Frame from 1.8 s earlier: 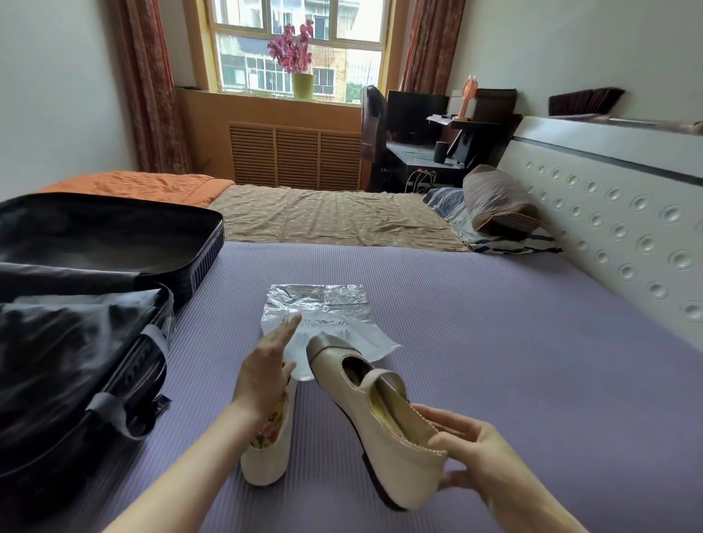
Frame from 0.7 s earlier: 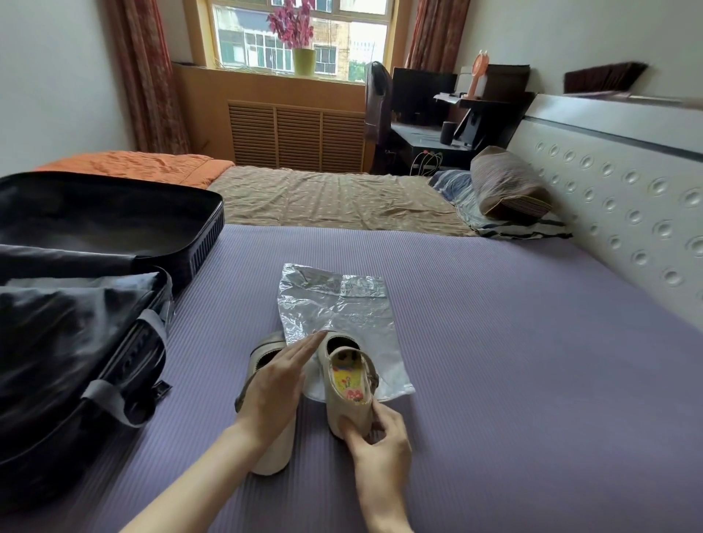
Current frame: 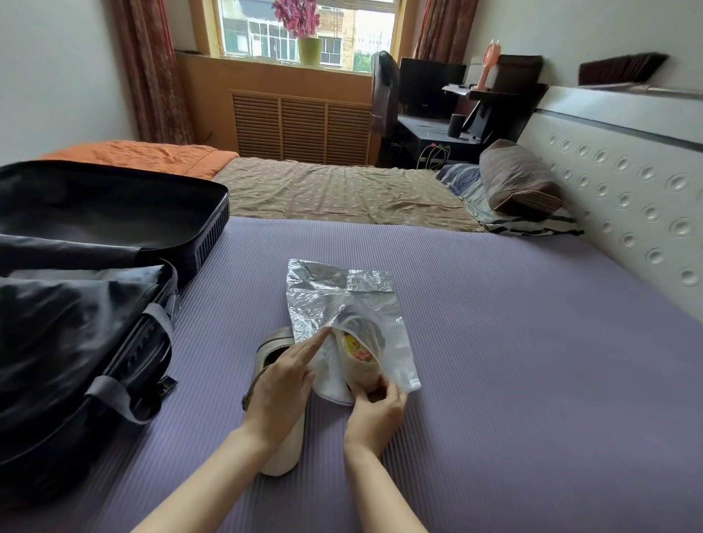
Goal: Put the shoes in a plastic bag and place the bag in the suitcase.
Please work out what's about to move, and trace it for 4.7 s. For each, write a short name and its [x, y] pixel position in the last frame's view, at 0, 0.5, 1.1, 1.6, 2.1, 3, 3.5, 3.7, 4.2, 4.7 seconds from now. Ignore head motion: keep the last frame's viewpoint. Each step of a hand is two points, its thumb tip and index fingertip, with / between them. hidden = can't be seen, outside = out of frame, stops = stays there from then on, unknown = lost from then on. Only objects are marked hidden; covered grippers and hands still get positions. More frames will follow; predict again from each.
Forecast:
cream Mary Jane shoe: [359, 352] [361, 337] stops
cream Mary Jane shoe: [278, 401] [278, 401] [296, 444] [360, 483] [352, 448] [317, 371] [315, 351] [311, 348] [306, 340] [307, 336]
left hand: [310, 377]/[328, 322] [311, 370]/[316, 315] [303, 345]/[313, 310] [291, 363]/[302, 326] [287, 380]/[302, 343] [283, 376]/[282, 379] [282, 368]/[283, 365] [280, 372]/[281, 373] [277, 387]/[280, 376] [273, 380]/[263, 363]
right hand: [353, 383]/[372, 376] [320, 416]/[328, 423] [318, 462]/[308, 441] [433, 530]/[391, 492] [396, 493]/[373, 457] [310, 423]/[336, 382] [317, 382]/[333, 360] [307, 384]/[327, 367] [291, 376]/[319, 373] [296, 372]/[322, 368]

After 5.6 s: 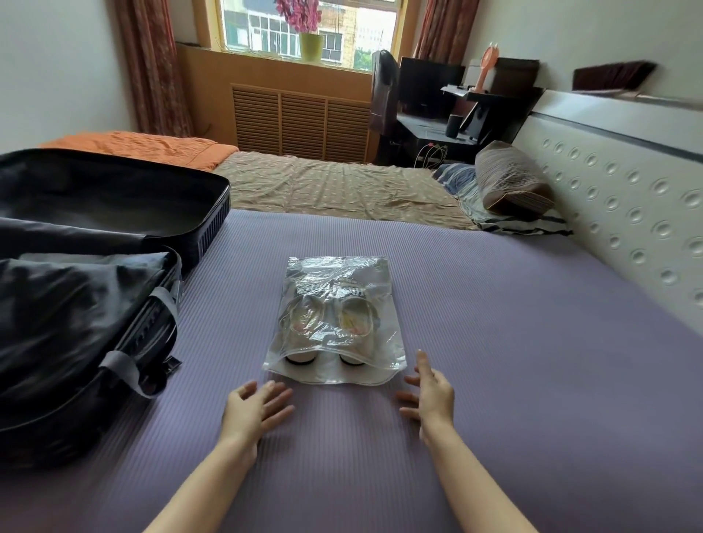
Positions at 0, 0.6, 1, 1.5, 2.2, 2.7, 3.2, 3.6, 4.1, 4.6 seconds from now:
cream Mary Jane shoe: [355, 324] [357, 328] [359, 329] [357, 329] [354, 327] [360, 329] [355, 327] [368, 330] [375, 333] [372, 328]
cream Mary Jane shoe: [304, 323] [304, 327] [306, 328] [305, 327] [303, 328] [307, 332] [302, 328] [314, 334] [326, 345] [327, 344]
left hand: [274, 383]/[263, 379] [392, 389]/[399, 386] [405, 370]/[402, 377] [387, 365]/[377, 374] [325, 362]/[310, 366] [327, 369]/[321, 367] [318, 364]/[312, 364] [281, 369]/[270, 369] [324, 410]/[302, 393] [313, 359]/[289, 351]
right hand: [419, 353]/[409, 369] [398, 370]/[399, 374] [401, 368]/[404, 370] [404, 364]/[405, 370] [409, 365]/[408, 376] [366, 365]/[363, 381] [332, 366]/[336, 367] [356, 368]/[361, 370] [357, 358]/[364, 362] [368, 361]/[368, 358]

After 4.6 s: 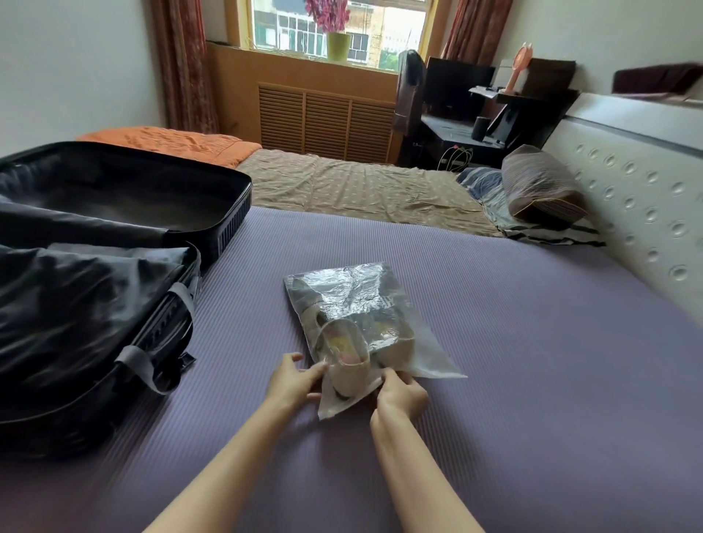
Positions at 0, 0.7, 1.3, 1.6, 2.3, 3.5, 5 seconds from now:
cream Mary Jane shoe: [389, 335] [382, 322] [380, 306] [366, 299] [185, 246] outside outside
cream Mary Jane shoe: [342, 349] [340, 358] [347, 348] [344, 349] [220, 316] outside outside
clear plastic zip bag: [362, 332] [357, 339] [362, 331] [357, 327] [224, 285] outside outside
left hand: [327, 364]/[303, 354] [276, 323]/[252, 309] [300, 289]/[297, 300] [282, 295]/[293, 307] [115, 231]/[146, 238] outside outside
right hand: [383, 370]/[384, 368] [406, 357]/[409, 362] [421, 347]/[419, 357] [416, 338]/[418, 343] [333, 290]/[348, 252] [82, 311]/[112, 271] outside/[25, 280]

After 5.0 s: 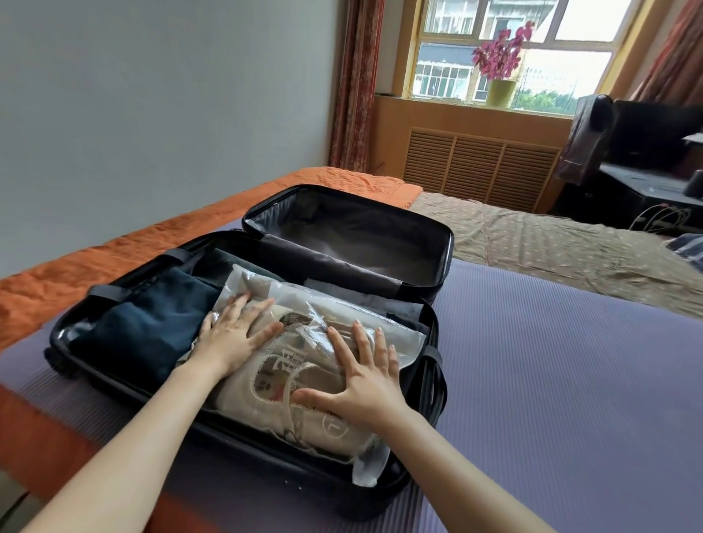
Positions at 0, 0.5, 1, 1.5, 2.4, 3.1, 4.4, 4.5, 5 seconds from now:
cream Mary Jane shoe: [327, 335] [327, 335] [327, 335] [327, 335] [327, 335] [327, 335] [327, 335] [327, 335] [323, 359]
left hand: [279, 325]/[273, 295] [285, 329]/[273, 297] [282, 308]/[273, 272] [284, 318]/[281, 291] [283, 322]/[281, 296] [277, 316]/[269, 275] [294, 341]/[286, 293] [279, 353]/[275, 311] [163, 357]/[78, 348]
right hand: [297, 395]/[330, 323] [294, 397]/[329, 327] [296, 336]/[330, 274] [277, 352]/[296, 311] [276, 357]/[295, 317] [306, 379]/[332, 306] [398, 363]/[409, 328] [408, 397]/[431, 359] [406, 415]/[427, 369]

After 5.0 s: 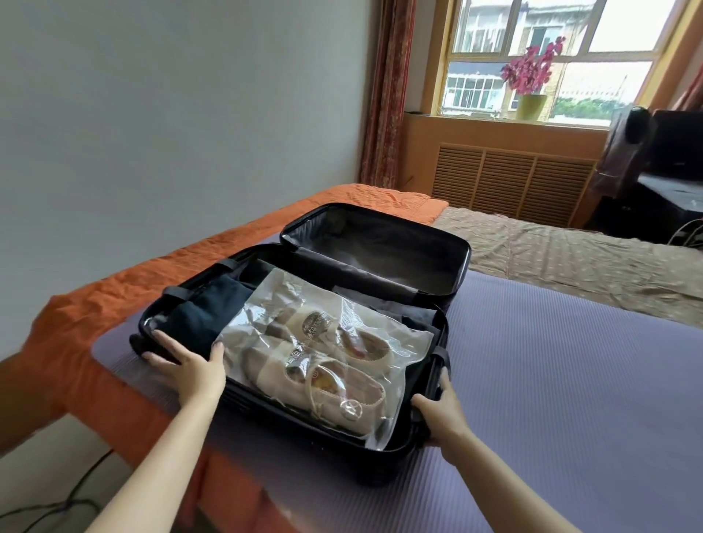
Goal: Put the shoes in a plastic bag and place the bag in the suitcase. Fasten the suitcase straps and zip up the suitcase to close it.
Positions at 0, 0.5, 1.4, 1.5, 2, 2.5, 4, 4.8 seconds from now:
cream Mary Jane shoe: [338, 340] [376, 331] outside outside outside outside stops
cream Mary Jane shoe: [315, 385] [359, 380] outside outside outside outside stops
clear plastic zip bag: [326, 357] [365, 349] outside outside outside stops
black hard-shell suitcase: [313, 327] [347, 324] [670, 457] [671, 457] [673, 459] [661, 449] stops
grey suitcase strap with buckle: [431, 390] [431, 390] [431, 390] [431, 390] [431, 390] [431, 390] outside outside
left hand: [219, 344]/[160, 333] [262, 339]/[227, 321] [620, 502]/[530, 451] [622, 507]/[532, 453] [635, 519]/[554, 441] outside outside [702, 409]/outside
right hand: [413, 403]/[435, 366] [469, 397]/[474, 359] outside outside outside outside outside outside

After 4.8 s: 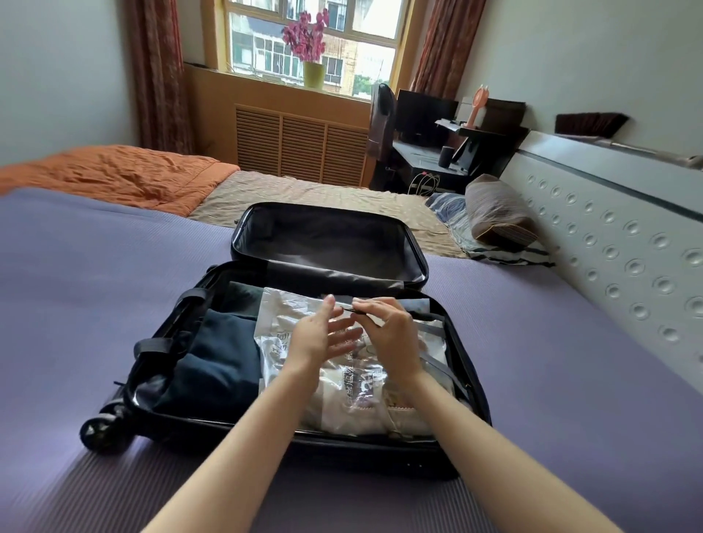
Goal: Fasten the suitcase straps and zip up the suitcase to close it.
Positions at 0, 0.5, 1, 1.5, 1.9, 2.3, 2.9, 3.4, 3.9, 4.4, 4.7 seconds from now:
grey suitcase strap with buckle: [423, 352] [376, 337] [367, 334] [354, 337] [347, 339] [349, 338] [383, 330] [390, 336] [393, 343] stops
grey suitcase strap with buckle: [154, 346] [154, 346] [154, 346] [154, 346] [156, 347] [138, 339] [219, 321] [232, 325] [237, 325] stops
left hand: [332, 299]/[345, 312] [333, 323]/[323, 309] [261, 304]/[260, 297] [110, 375]/[116, 370] [134, 368]/[112, 381] [137, 312]/[129, 310] [299, 312]/[293, 307] [296, 330]/[303, 306] [303, 333]/[306, 300] [310, 334]/[313, 311] [312, 339]/[315, 311]
right hand: [353, 314]/[354, 301] [342, 345]/[345, 307] [290, 328]/[297, 306] [276, 332]/[282, 305] [274, 338]/[279, 311] [275, 338]/[282, 310] [315, 324]/[319, 302] [325, 331]/[328, 310] [322, 341]/[325, 320] stops

